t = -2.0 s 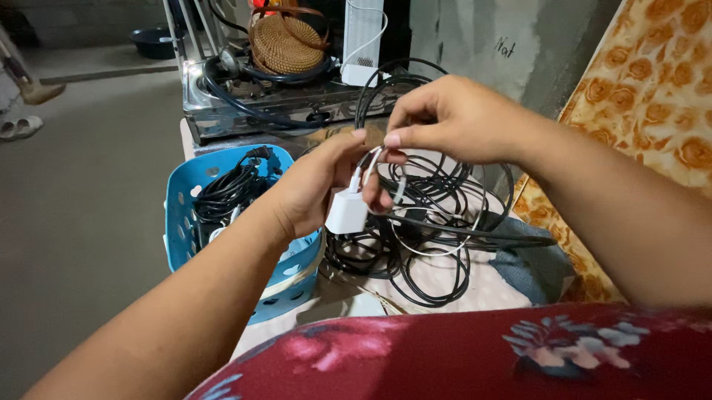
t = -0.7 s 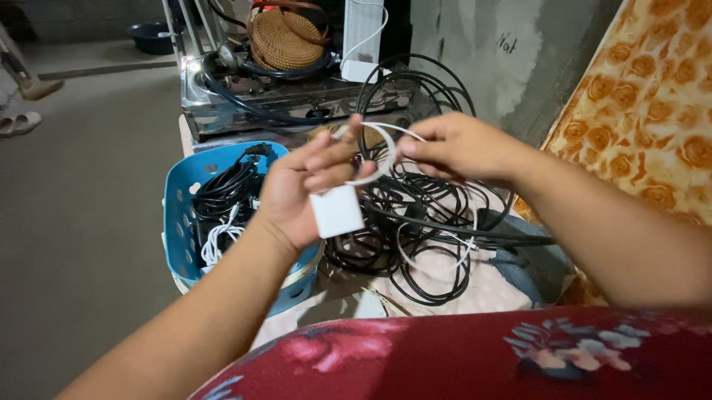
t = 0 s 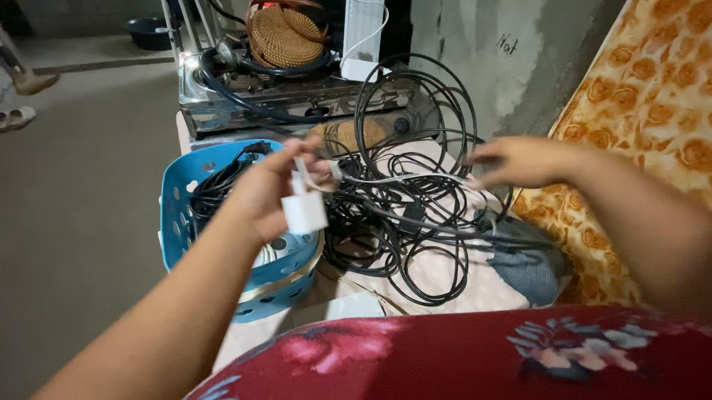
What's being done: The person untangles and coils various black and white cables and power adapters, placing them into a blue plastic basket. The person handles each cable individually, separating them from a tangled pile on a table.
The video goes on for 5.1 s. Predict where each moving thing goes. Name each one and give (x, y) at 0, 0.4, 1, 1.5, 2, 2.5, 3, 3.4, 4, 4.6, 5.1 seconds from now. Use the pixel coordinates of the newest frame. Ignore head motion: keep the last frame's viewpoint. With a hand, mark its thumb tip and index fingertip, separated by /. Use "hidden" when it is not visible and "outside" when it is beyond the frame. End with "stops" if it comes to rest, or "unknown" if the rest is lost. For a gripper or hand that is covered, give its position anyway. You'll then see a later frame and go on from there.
white charger with cable: (305, 210) (340, 227) (302, 180) (350, 233) (308, 213) (338, 223) (283, 168) (290, 186) (362, 237) (361, 242) (372, 251)
left hand: (292, 144)/(314, 145) (344, 146)/(364, 157) (274, 129)/(293, 128) (361, 138)/(404, 175) (288, 130)/(303, 146) (335, 141)/(350, 157) (241, 111)/(260, 101) (258, 134)/(278, 127) (382, 155)/(416, 187) (373, 160)/(387, 181) (389, 166)/(406, 192)
right hand: (470, 189)/(467, 158) (385, 153)/(371, 160) (416, 206)/(400, 197) (404, 90)/(405, 86) (506, 103)/(515, 106) (405, 156)/(393, 131) (423, 150)/(409, 148) (409, 210)/(390, 197) (427, 133)/(420, 134) (514, 158)/(522, 142) (454, 150)/(437, 134)

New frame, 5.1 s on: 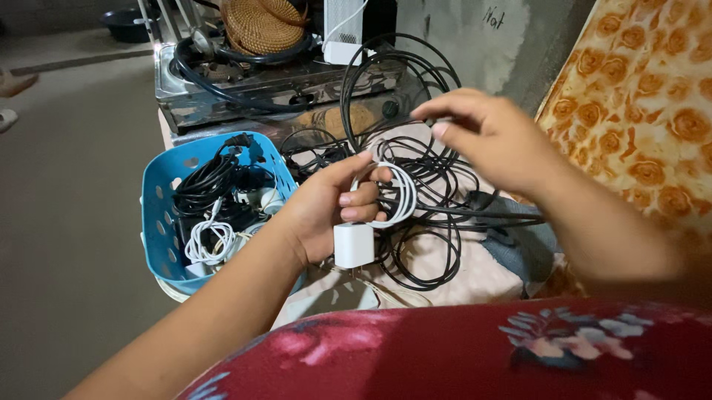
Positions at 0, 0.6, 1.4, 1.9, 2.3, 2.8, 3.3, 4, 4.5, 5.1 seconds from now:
white charger with cable: (356, 241) (309, 203) (324, 210) (375, 253) (366, 251) (360, 240) (373, 237) (376, 236) (358, 227) (322, 219)
left hand: (368, 152)/(387, 178) (270, 120)/(281, 134) (313, 152)/(328, 139) (397, 182)/(423, 195) (369, 164)/(390, 190) (340, 147)/(359, 171) (351, 145)/(371, 168) (362, 163)/(376, 185) (337, 164)/(351, 180) (299, 169)/(305, 172)
right hand: (434, 131)/(417, 115) (452, 127)/(448, 128) (414, 231)/(396, 216) (413, 119)/(401, 118) (442, 138)/(441, 139) (404, 179)/(395, 177) (409, 178)/(395, 177) (390, 209)/(387, 157) (388, 197)/(391, 186) (362, 200)/(357, 203)

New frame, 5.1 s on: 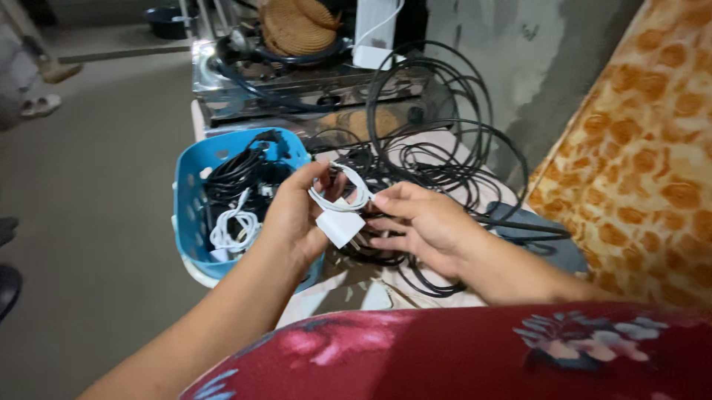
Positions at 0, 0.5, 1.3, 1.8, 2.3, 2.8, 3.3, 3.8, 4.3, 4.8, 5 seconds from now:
white charger with cable: (340, 216) (334, 222) (263, 238) (251, 243) stops
thick black looped cable: (431, 120) (431, 120) (431, 120) (431, 120) (431, 120) (419, 123) (440, 117) (432, 115) (432, 115) (429, 140) (435, 131)
left hand: (321, 165)/(327, 168) (324, 174)/(319, 170) (169, 178)/(167, 178) (183, 192)/(181, 188) (212, 195)/(203, 181) (375, 168)/(367, 175) (406, 176)/(407, 166) (398, 215)/(397, 207) (397, 195)/(396, 193) (399, 190)/(395, 185) (397, 168)/(393, 167)
right hand: (383, 199)/(377, 202) (352, 200)/(334, 207) (269, 224)/(267, 211) (287, 232)/(283, 229) (345, 221)/(335, 220) (521, 176)/(509, 187) (460, 224)/(453, 229) (424, 177)/(422, 172) (401, 203)/(406, 201) (455, 158)/(450, 160) (481, 155)/(482, 150)

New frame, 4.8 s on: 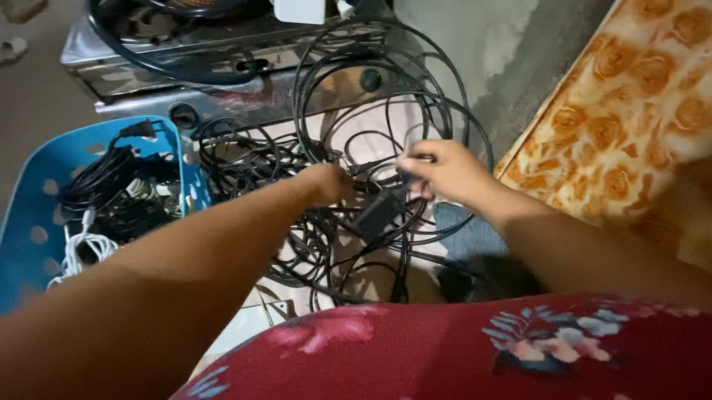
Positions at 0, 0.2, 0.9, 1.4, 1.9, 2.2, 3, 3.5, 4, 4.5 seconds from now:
black plug adapter with thin cord: hidden hidden (331, 157) (312, 120) (303, 225) (261, 201) (326, 144) (226, 254) (129, 170) (52, 180)
thick black looped cable: (384, 128) (385, 120) (342, 166) stops
left hand: (347, 190)/(345, 182) (337, 168)/(334, 164) (313, 199)/(329, 199) (308, 161)/(316, 175) (278, 194)/(291, 212) (195, 175)/(210, 190) (207, 202)/(223, 206) (195, 197)/(222, 203) (66, 94)/(98, 104) (21, 93)/(53, 123)
right hand: (407, 162)/(404, 162) (449, 154)/(455, 144) (366, 138)/(350, 131) (353, 120)/(333, 93) (320, 214)/(318, 191) (400, 201)/(395, 190) (341, 150)/(370, 110) (211, 262)/(216, 225) (322, 213)/(326, 219) (422, 166)/(428, 154)

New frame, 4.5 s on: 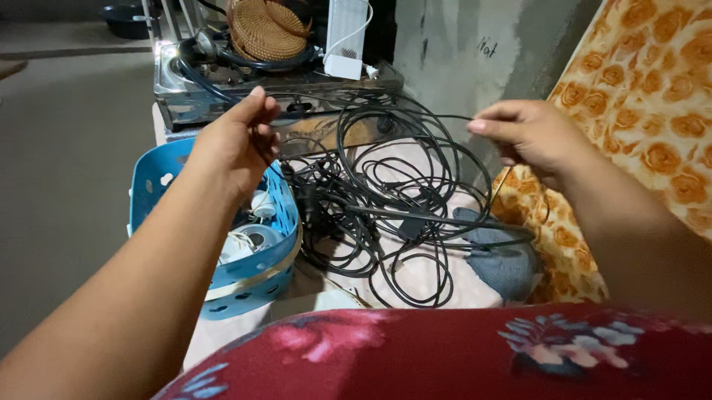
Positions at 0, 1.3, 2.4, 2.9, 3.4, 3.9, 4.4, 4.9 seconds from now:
black plug adapter with thin cord: (261, 139) (360, 151) (352, 134) (384, 176) (388, 189) (342, 161) (373, 187) (357, 166)
left hand: (260, 89)/(270, 106) (361, 147)/(366, 149) (347, 132)/(356, 148) (382, 181)/(383, 170) (385, 191)/(394, 171) (334, 130)/(345, 134) (364, 180)/(370, 176) (363, 167)/(365, 161)
right hand: (474, 128)/(472, 127) (397, 145)/(394, 145) (392, 201)/(382, 182) (431, 154)/(422, 144) (422, 131)/(423, 136) (458, 107)/(455, 108) (475, 110)/(477, 108) (434, 150)/(430, 154)

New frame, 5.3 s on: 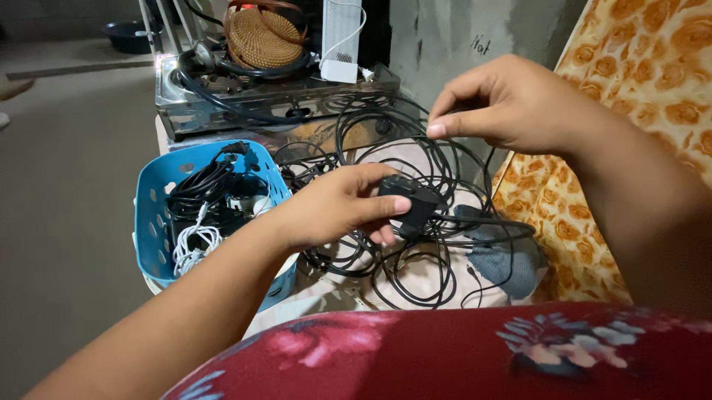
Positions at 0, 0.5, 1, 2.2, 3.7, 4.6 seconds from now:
black plug adapter with thin cord: (408, 200) (412, 200) (412, 181) (339, 140) (377, 167) (343, 116)
left hand: (403, 204)/(411, 198) (410, 202)/(416, 195) (406, 183)/(415, 172) (325, 127)/(342, 143) (365, 149)/(371, 179) (328, 104)/(331, 112)
right hand: (431, 132)/(429, 133) (412, 148)/(410, 153) (405, 144)/(399, 158) (411, 145)/(405, 150) (402, 133)/(406, 121) (372, 173)/(362, 179)

